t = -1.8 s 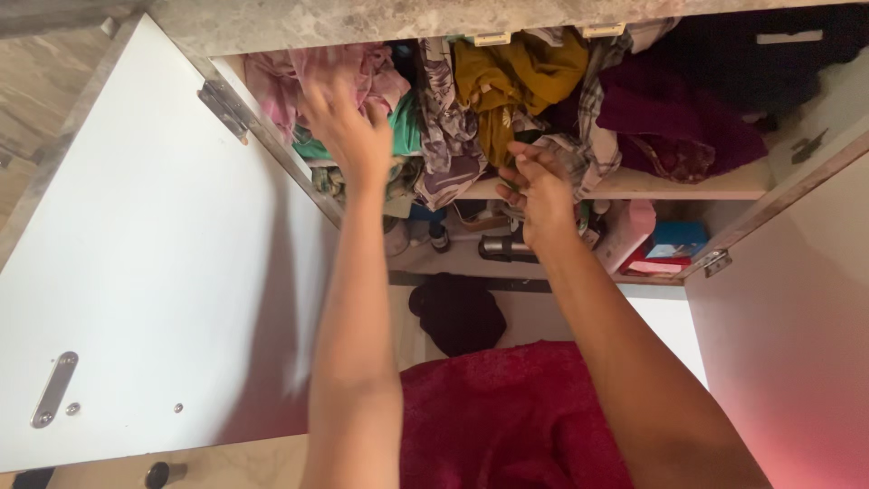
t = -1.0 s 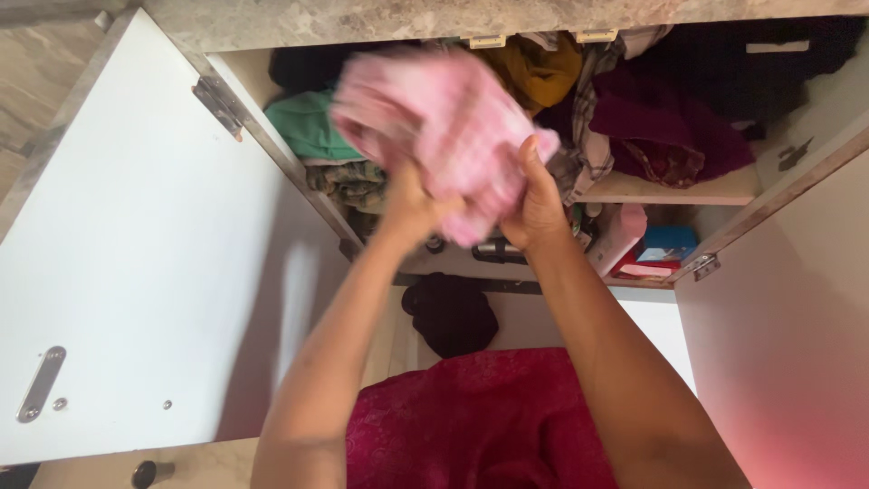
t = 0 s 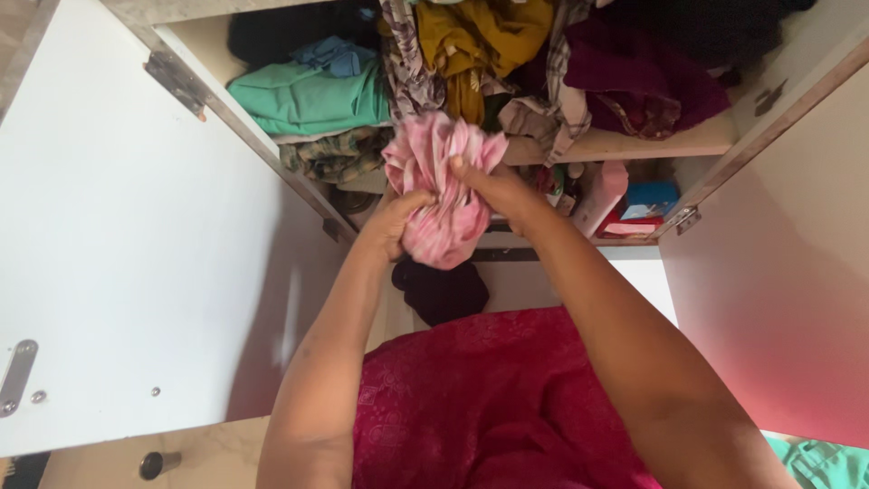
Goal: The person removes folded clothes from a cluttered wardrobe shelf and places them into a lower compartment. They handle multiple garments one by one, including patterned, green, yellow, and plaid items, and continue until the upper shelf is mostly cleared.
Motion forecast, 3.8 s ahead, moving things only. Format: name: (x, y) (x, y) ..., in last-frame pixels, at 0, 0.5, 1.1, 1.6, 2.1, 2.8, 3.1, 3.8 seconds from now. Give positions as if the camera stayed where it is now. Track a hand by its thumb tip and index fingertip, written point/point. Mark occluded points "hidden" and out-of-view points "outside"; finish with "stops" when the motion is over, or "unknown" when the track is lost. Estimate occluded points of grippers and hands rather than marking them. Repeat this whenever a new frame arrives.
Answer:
pink checked cloth: (441, 190) (454, 282) (444, 301) stops
white plaid garment: (557, 98) (557, 98) (557, 98) (580, 118) (624, 41) (561, 85) (482, 131) (475, 291)
left hand: (429, 201)/(419, 168) (444, 288)/(439, 243) (493, 220)/(493, 217) outside (578, 81)/(577, 50) (528, 137)/(491, 100) (415, 192)/(400, 166) (456, 262)/(446, 239)
right hand: (458, 162)/(453, 151) (618, 94)/(575, 91) (722, 101)/(717, 87) (727, 93)/(729, 77) (751, 78)/(716, 51) (577, 153)/(582, 100) (526, 212)/(507, 180) (474, 233)/(483, 228)

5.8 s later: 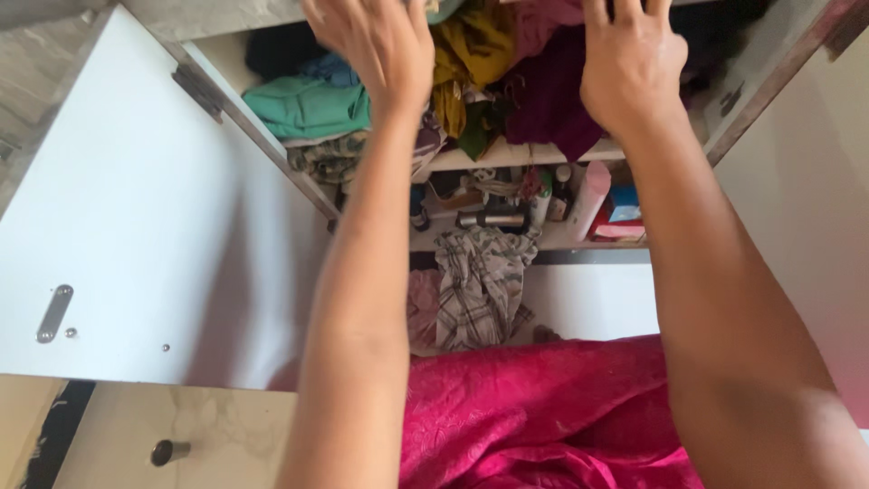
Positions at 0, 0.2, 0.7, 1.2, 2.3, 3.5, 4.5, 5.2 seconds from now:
purple and cream patterned garment: (399, 48) (399, 48) (399, 48) (360, 22) (348, 45) (457, 162) (516, 197) (512, 279)
pale mint garment: hidden (442, 5) (445, 15) (448, 26) (466, 68) (441, 68) (315, 145) (333, 165)
left hand: outside (435, 55)/(394, 53) (437, 21)/(416, 4) (435, 58)/(388, 33) (427, 30)/(375, 12) (440, 214)/(432, 156) (296, 121)/(267, 91) (325, 170)/(278, 144)
right hand: (607, 53)/outside (578, 81)/(587, 18) (540, 166)/(548, 151) (556, 146)/(563, 131) (519, 122)/(519, 104) (472, 166)/(482, 132) (559, 173)/(563, 138) (508, 249)/(498, 233)

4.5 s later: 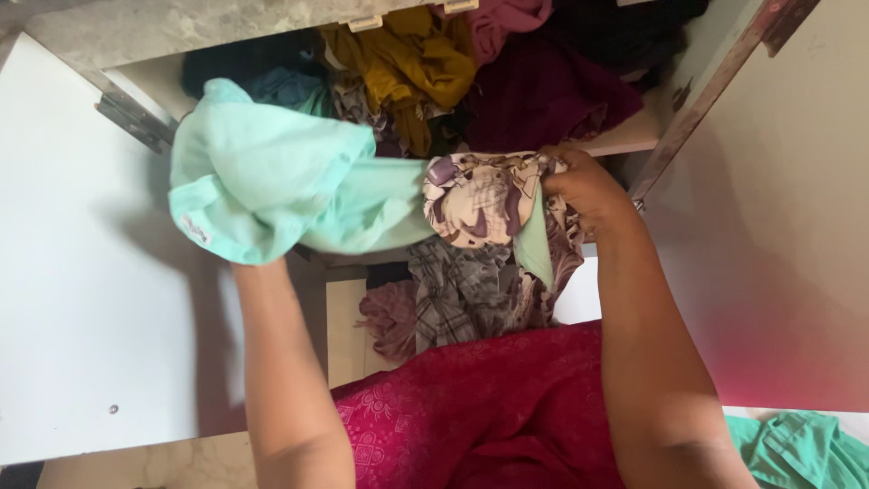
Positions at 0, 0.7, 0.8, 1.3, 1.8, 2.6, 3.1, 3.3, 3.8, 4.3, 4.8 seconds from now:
purple and cream patterned garment: (496, 211) (495, 289) (479, 287) (528, 306) stops
pale mint garment: (278, 183) (301, 202) (314, 206) (361, 206) (437, 237) (481, 262) (487, 296) (491, 311) stops
mustard yellow garment: (401, 68) (401, 68) (401, 68) (401, 68) (401, 68) (401, 68) (401, 68) (401, 68) (401, 68) (401, 68) (421, 58)
left hand: (254, 158)/(217, 126) (291, 204)/(236, 183) (306, 202)/(251, 177) (330, 199)/(294, 166) (463, 267)/(476, 241) (486, 264)/(466, 227) (477, 306)/(477, 285) (473, 292)/(469, 280) (464, 113)/(445, 67) (394, 89)/(398, 84) (482, 98)/(458, 72)
right hand: (539, 186)/(539, 149) (490, 261)/(478, 245) (488, 289)/(475, 273) (457, 239)/(450, 245) (489, 206)/(455, 216) (482, 236)/(482, 211) (493, 219)/(499, 200) (520, 199)/(528, 184) (555, 155)/(563, 135) (574, 152)/(576, 139) (554, 167)/(551, 156)

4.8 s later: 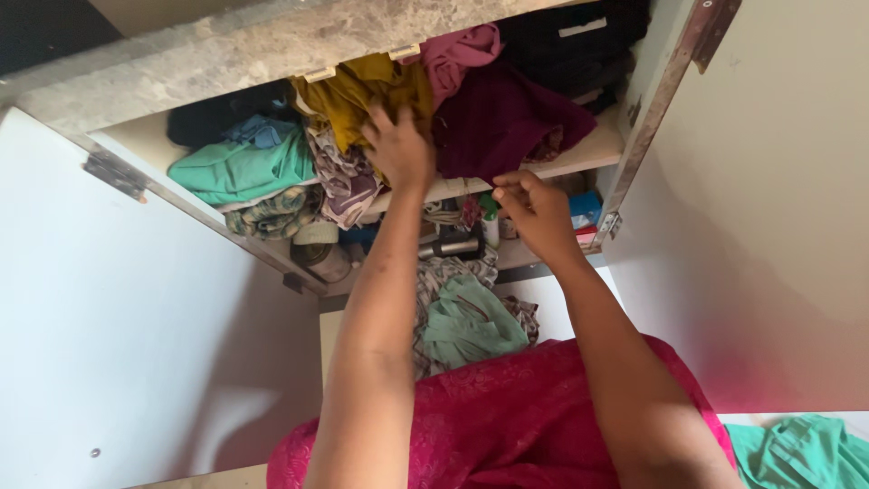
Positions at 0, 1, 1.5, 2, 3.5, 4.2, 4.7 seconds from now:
mustard yellow garment: (364, 98) (329, 179) (252, 213) (397, 303) (325, 335) stops
purple and cream patterned garment: (338, 166) (338, 166) (338, 166) (338, 166) (296, 137) (304, 140) (390, 281)
left hand: (433, 129)/(409, 105) (372, 287)/(365, 282) (214, 259)/(173, 233) (374, 274)/(391, 258) (245, 248)/(252, 240) (259, 233)/(269, 229) (360, 273)/(356, 250)
right hand: (497, 192)/(496, 181) (396, 171)/(365, 172) (320, 204)/(307, 171) (415, 262)/(394, 242) (290, 206)/(279, 153) (313, 165)/(319, 158) (360, 297)/(329, 242)

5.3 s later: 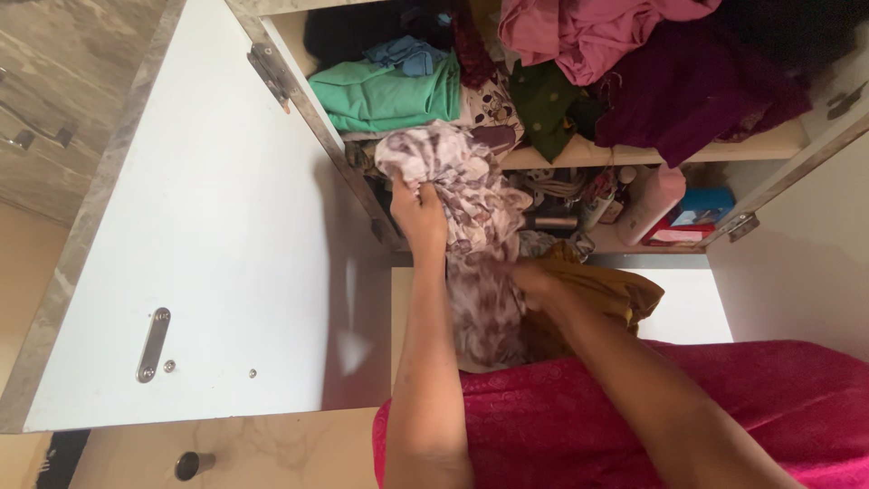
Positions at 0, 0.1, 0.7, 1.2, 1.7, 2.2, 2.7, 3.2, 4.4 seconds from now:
purple and cream patterned garment: (468, 224) (475, 239) (506, 284) (495, 308) stops
black and blue cloth bundle: (383, 39) (383, 39) (383, 39) (383, 39) (368, 48) (378, 39) (536, 176) (522, 214) (507, 273)
green folded cloth: (387, 92) (387, 92) (387, 92) (387, 92) (387, 92) (387, 92) (387, 92) (387, 92) (368, 73)
left hand: (425, 181)/(400, 159) (445, 198)/(428, 165) (488, 242)/(483, 231) (456, 203)/(450, 197) (411, 180)/(408, 178) (421, 161)/(397, 148) (515, 179)/(491, 139) (507, 191)/(478, 167) (402, 173)/(404, 163)
right hand: (489, 264)/(481, 264) (512, 233)/(493, 232) (489, 294)/(486, 266) (495, 268)/(488, 264) (399, 76)/(394, 0) (429, 32)/(427, 12) (566, 180)/(575, 164) (533, 242)/(542, 213) (393, 115)/(368, 84)

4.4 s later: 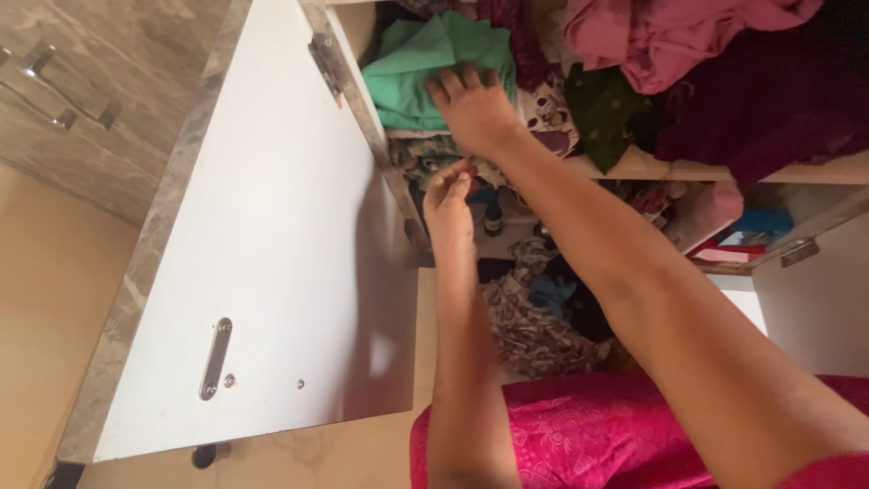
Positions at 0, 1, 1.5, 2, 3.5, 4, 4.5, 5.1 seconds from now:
green folded cloth: (434, 65) (449, 53) (453, 78) (459, 71) (591, 293) stops
green folded cloth: hidden (462, 117) (462, 117) (462, 117) (462, 117) (475, 96) (593, 177) (652, 264)
left hand: (463, 174)/(465, 164) (475, 163)/(470, 148) (467, 170)/(463, 157) (464, 166)/(472, 150) (488, 183)/(474, 161) (462, 166)/(454, 148) (501, 170)/(490, 162) (566, 264)/(566, 260)
right hand: (455, 112)/(432, 77) (496, 107)/(503, 67) (480, 137)/(487, 88) (504, 95)/(470, 61) (539, 181)/(525, 157) (493, 115)/(482, 95) (569, 212)/(554, 192) (641, 288)/(626, 277)

